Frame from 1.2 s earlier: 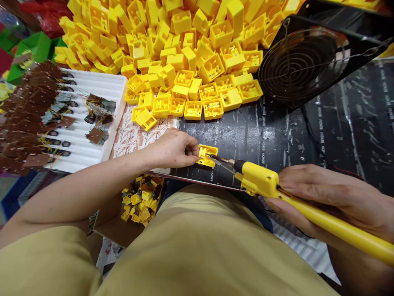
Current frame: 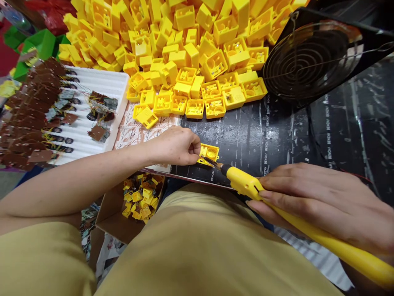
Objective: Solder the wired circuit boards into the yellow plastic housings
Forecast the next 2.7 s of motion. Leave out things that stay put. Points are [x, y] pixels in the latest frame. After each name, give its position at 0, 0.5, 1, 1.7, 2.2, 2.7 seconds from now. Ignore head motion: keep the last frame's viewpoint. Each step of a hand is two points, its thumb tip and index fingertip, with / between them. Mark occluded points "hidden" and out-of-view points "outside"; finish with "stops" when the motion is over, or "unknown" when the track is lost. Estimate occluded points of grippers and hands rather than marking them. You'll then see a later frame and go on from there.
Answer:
yellow soldering gun: [254, 189] hidden hidden [231, 141] [245, 160] [262, 184]
left hand: [192, 156]/[193, 159] [193, 156]/[192, 159] [177, 157]/[177, 149] [179, 150]/[183, 148] [196, 147]/[196, 149] [196, 147]/[195, 149]

